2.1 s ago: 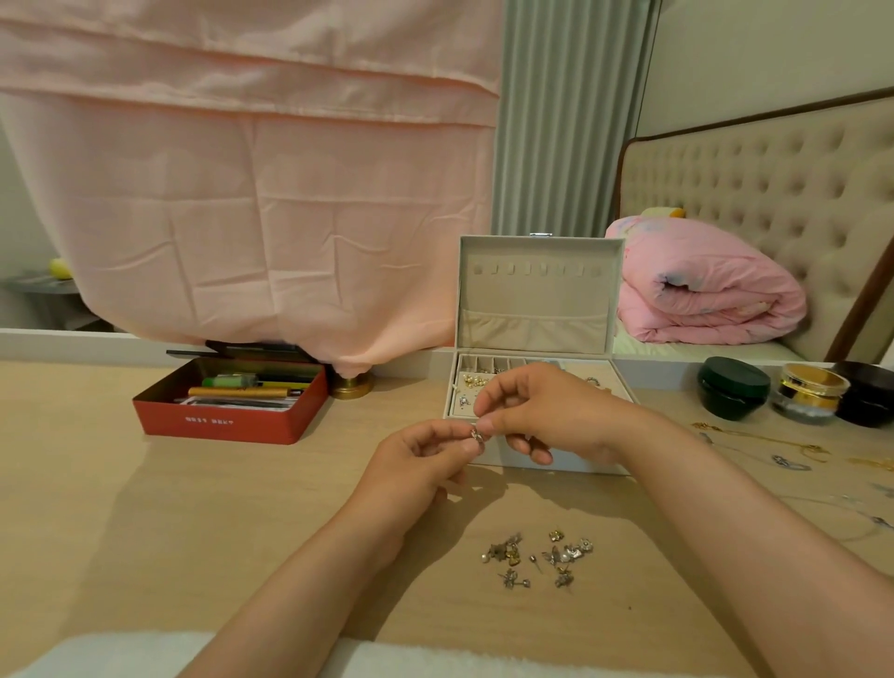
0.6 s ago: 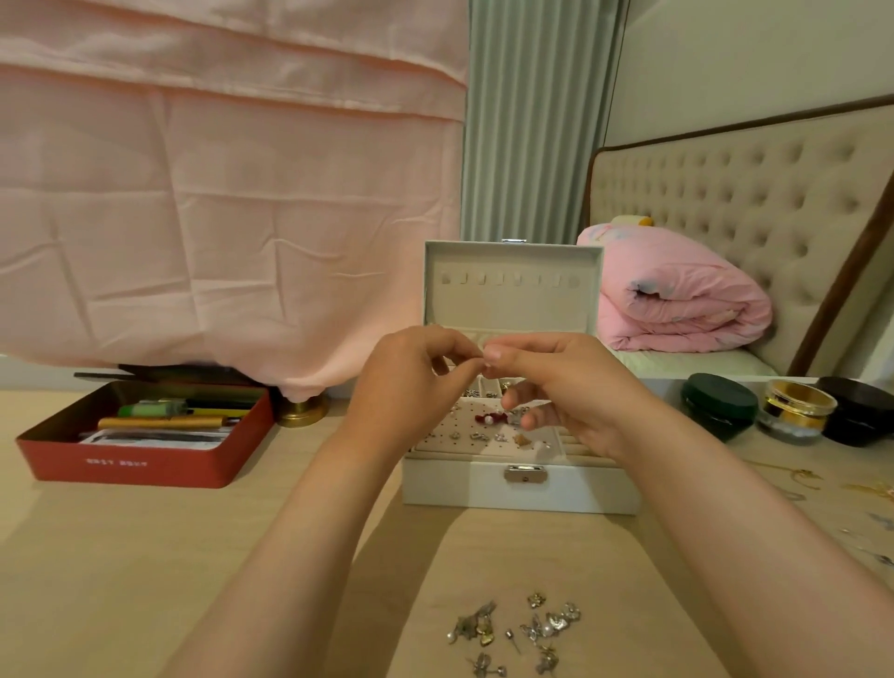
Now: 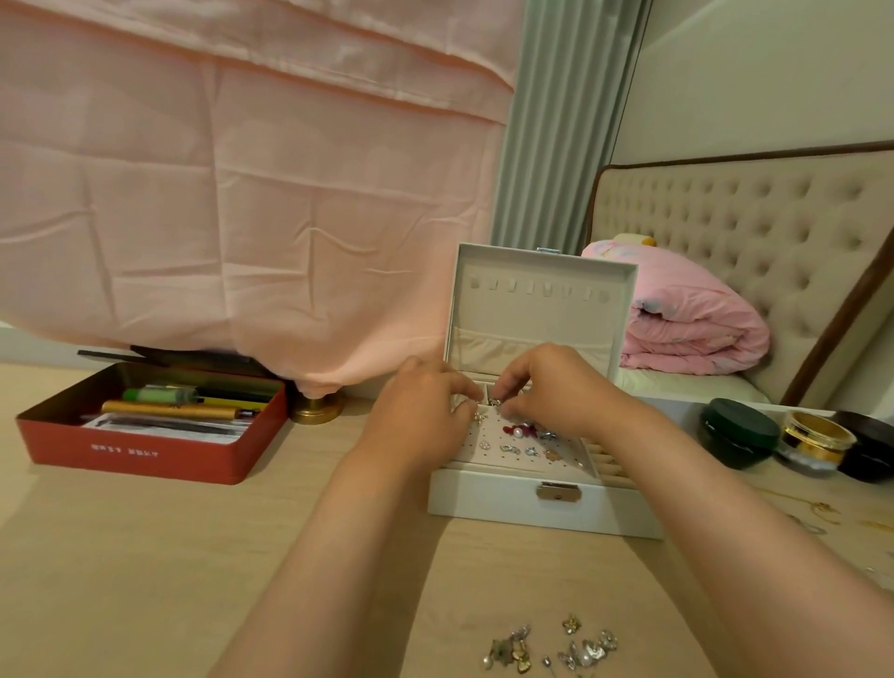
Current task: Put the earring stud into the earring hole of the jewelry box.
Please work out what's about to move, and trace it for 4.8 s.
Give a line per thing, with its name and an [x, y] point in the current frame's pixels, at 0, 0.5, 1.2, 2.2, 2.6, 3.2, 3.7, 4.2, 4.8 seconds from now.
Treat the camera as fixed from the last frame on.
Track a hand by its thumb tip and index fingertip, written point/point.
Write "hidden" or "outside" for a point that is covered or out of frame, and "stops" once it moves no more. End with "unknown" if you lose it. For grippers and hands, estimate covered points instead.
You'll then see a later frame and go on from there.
silver crystal stud earring: [496, 403] [492, 403] [496, 408] [512, 420] stops
small crystal stud earring: hidden hidden hidden hidden hidden [584, 596] [536, 521] [541, 503] [550, 435]
left hand: [474, 395]/[484, 388] [477, 401]/[488, 396] [479, 401]/[488, 393] [557, 526]/[562, 523] [560, 619]/[567, 601] [564, 583]/[578, 569] [534, 525]/[539, 512] [523, 500]/[522, 476] [537, 433]/[521, 400]
right hand: [502, 411]/[493, 401] [505, 407]/[489, 405] [506, 410]/[491, 409] [612, 636]/[583, 599] [602, 638]/[578, 615] [570, 575]/[567, 587] [537, 508]/[527, 513] [526, 506]/[525, 480] [545, 441]/[539, 426]

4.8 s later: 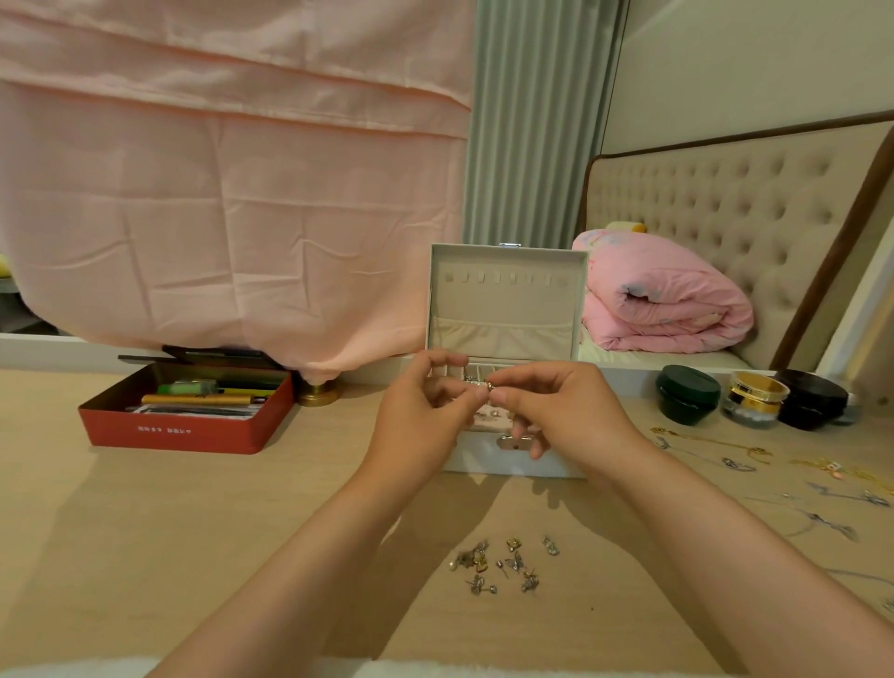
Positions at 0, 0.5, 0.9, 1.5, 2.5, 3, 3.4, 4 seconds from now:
small crystal stud earring: [489, 387] [472, 358] [470, 382] [467, 383] [470, 384] stops
silver stud earring: [552, 548] [552, 548] [552, 548] [552, 548] [552, 548] [552, 548] [552, 548] [504, 483]
left hand: [485, 389]/[472, 365] [470, 359]/[463, 342] [448, 376]/[459, 369] [448, 376]/[459, 372] [459, 377]/[469, 366] [468, 380]/[476, 369] [515, 450]/[512, 455] [502, 498]/[511, 477]
right hand: [492, 395]/[486, 384] [475, 359]/[465, 356] [475, 377]/[468, 381] [473, 378]/[470, 386] [475, 376]/[473, 387] [500, 366]/[482, 374] [550, 540]/[532, 519] [512, 475]/[512, 502]

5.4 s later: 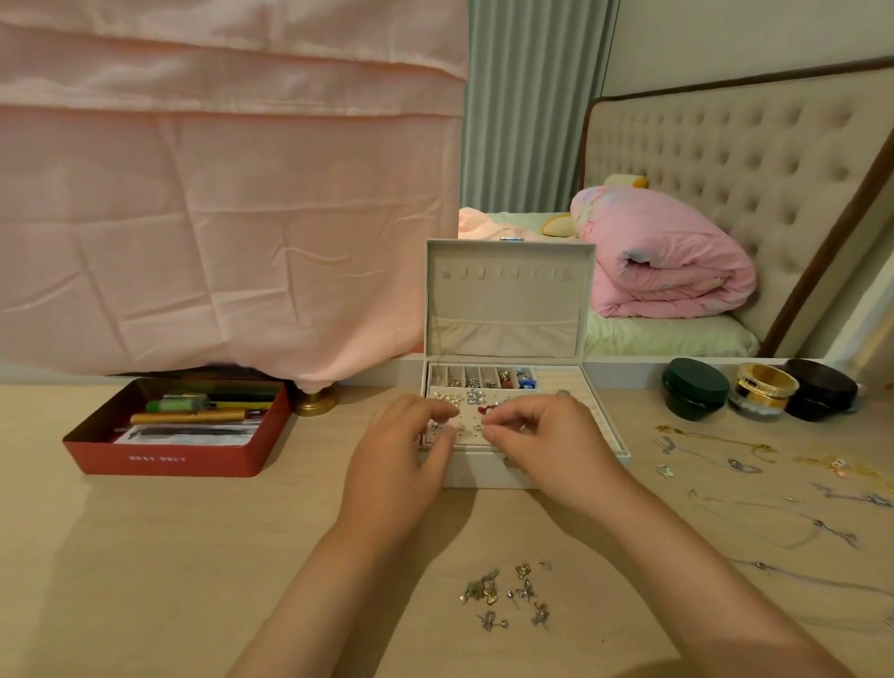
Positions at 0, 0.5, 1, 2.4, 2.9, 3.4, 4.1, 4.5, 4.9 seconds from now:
silver stud earring: [483, 424] [459, 432] stops
tiny silver stud earring: [546, 566] [546, 566] [546, 566] [503, 473] [504, 479] [498, 477] [478, 399] [474, 424] [472, 430]
left hand: [454, 429]/[460, 413] [447, 442]/[450, 435] [448, 447]/[453, 427] [501, 483]/[498, 473] [498, 484]/[503, 473] [497, 481]/[498, 483] [433, 421]/[439, 406] [444, 428]/[451, 414] [445, 428]/[450, 413]
right hand: [483, 427]/[479, 423] [461, 422]/[451, 419] [473, 425]/[464, 423] [505, 470]/[503, 462] [509, 472]/[503, 449] [496, 484]/[494, 465] [481, 397]/[471, 389] [476, 430]/[468, 423] [475, 436]/[467, 434]

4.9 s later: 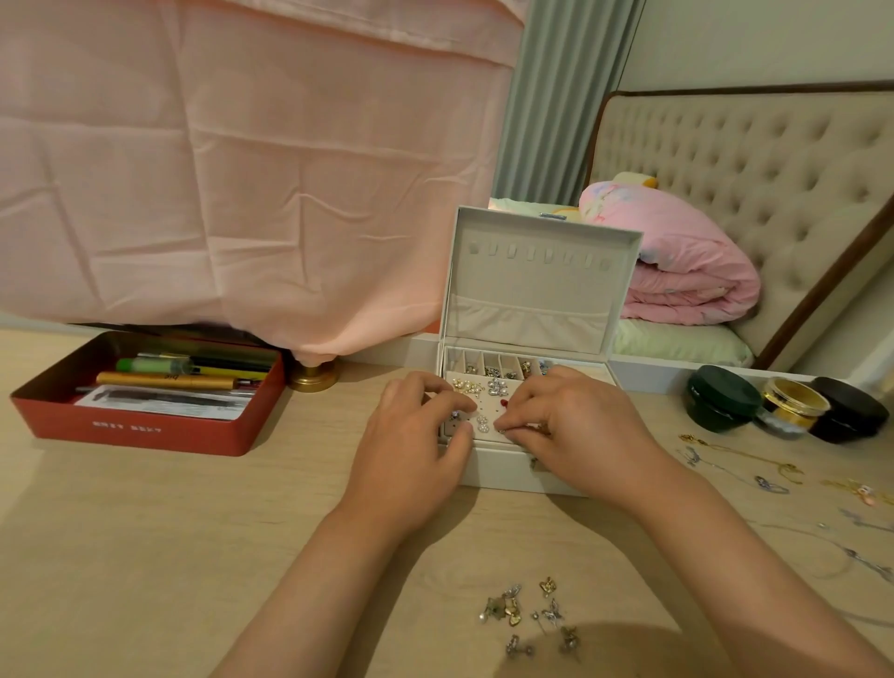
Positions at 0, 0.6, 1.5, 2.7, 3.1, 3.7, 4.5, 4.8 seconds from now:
gold stud earring: hidden hidden [511, 544] [512, 485] [556, 423] [543, 432] [557, 435] [561, 440]
left hand: [469, 420]/[475, 404] [508, 520]/[510, 519] [494, 532]/[503, 562] [503, 484]/[511, 480] [548, 418]/[547, 411] [535, 443]/[536, 437] [527, 455]/[535, 438] [509, 566]/[506, 560]
right hand: [501, 432]/[492, 429] [514, 545]/[499, 536] [517, 550]/[496, 516] [513, 496]/[511, 482] [558, 426]/[561, 416] [548, 434]/[545, 429] [563, 433]/[556, 435] [520, 578]/[503, 567]

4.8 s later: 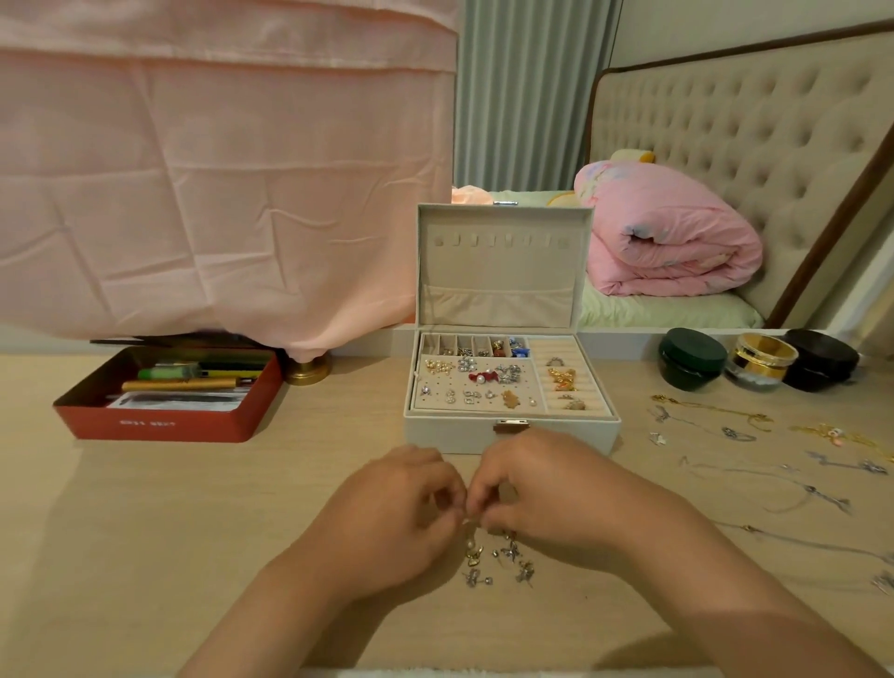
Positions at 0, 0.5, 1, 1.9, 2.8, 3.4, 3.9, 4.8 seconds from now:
pearl stud earring: [463, 538] [455, 532] [471, 434] [532, 399] stops
gold and red butterfly stud earring: [508, 531] [508, 531] [508, 531] [508, 531] [506, 534] [472, 437] [467, 438] [469, 428]
left hand: [462, 509]/[463, 507] [460, 528]/[467, 512] [470, 440]/[478, 446] [513, 408]/[515, 399] [495, 519]/[502, 497] [472, 451]/[476, 431] [455, 441]/[463, 422] [468, 435]/[474, 435]
right hand: [475, 520]/[460, 512] [457, 533]/[450, 532] [470, 430]/[463, 427] [533, 382]/[521, 370] [506, 536]/[492, 524] [473, 442]/[467, 447] [469, 428]/[452, 441] [465, 433]/[460, 417]

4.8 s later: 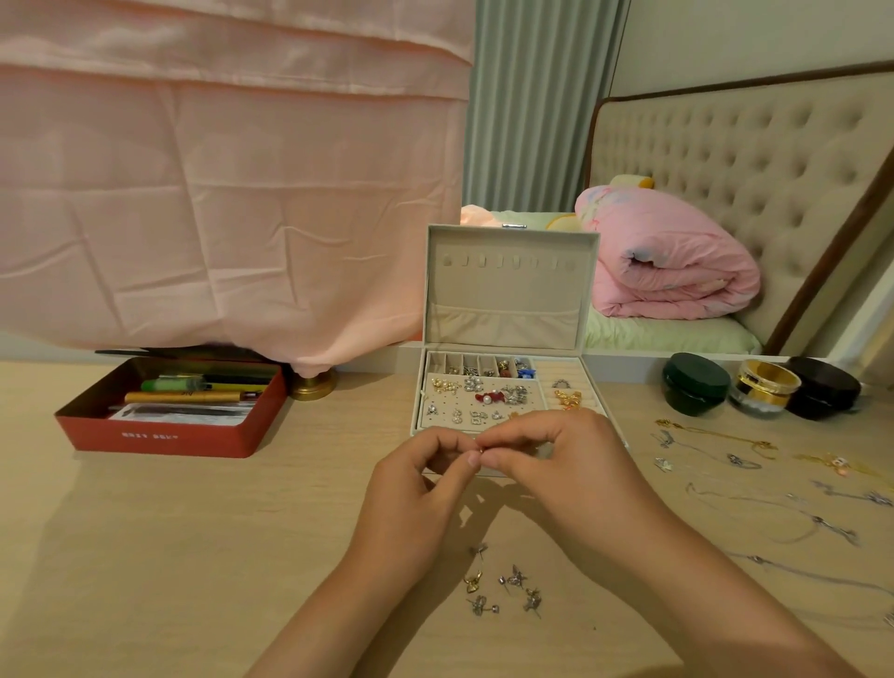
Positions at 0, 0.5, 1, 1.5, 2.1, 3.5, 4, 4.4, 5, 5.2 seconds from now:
gold and red butterfly stud earring: [479, 450] [454, 395] [442, 395] [440, 396] [439, 399] [445, 403] [445, 403] [445, 403] hidden hidden
silver flower stud earring: [478, 549] [478, 549] [478, 549] [478, 549] [478, 549] [465, 512] [457, 490] [463, 498] [534, 381] [519, 368]
left hand: [477, 456]/[484, 457] [429, 420]/[430, 391] [429, 423]/[432, 395] [429, 422]/[430, 394] [431, 420]/[432, 392] [461, 521]/[466, 517] [449, 499]/[442, 468] [455, 501]/[456, 465] [471, 379]/[481, 367] [482, 376]/[487, 363]
right hand: [475, 455]/[471, 439] [455, 392]/[447, 389] [445, 387]/[438, 385] [443, 390]/[436, 388] [445, 389]/[437, 391] [466, 518]/[463, 511] [466, 505]/[451, 481] [467, 504]/[452, 486] [532, 388]/[528, 378] [519, 366]/[511, 359]

